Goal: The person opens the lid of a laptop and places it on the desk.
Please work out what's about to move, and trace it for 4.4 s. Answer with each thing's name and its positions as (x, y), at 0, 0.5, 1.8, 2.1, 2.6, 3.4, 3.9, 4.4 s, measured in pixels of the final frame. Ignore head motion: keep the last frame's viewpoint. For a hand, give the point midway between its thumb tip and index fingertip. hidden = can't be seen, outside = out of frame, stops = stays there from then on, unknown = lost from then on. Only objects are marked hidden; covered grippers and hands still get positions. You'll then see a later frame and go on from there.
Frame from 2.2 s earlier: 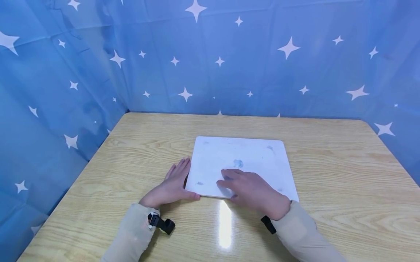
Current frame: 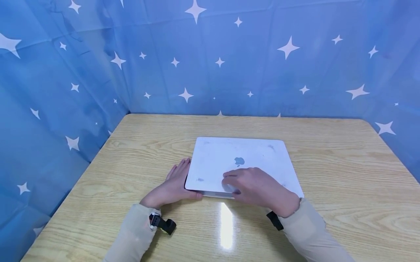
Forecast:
silver laptop: (242, 167) (242, 166) (243, 163) (243, 162) (243, 161) (243, 160) (242, 158) (241, 157)
right hand: (237, 189) (236, 191) (235, 177) (235, 172) (236, 165) (240, 156) (240, 152) (238, 142)

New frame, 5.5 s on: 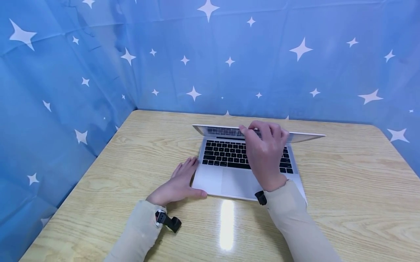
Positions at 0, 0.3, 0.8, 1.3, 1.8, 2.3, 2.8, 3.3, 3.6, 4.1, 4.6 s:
silver laptop: (249, 155) (249, 153) (248, 149) (248, 147) (248, 146) (247, 144) stops
right hand: (249, 131) (250, 126) (249, 112) (250, 108) (250, 106) (250, 101) (249, 95) (248, 92) stops

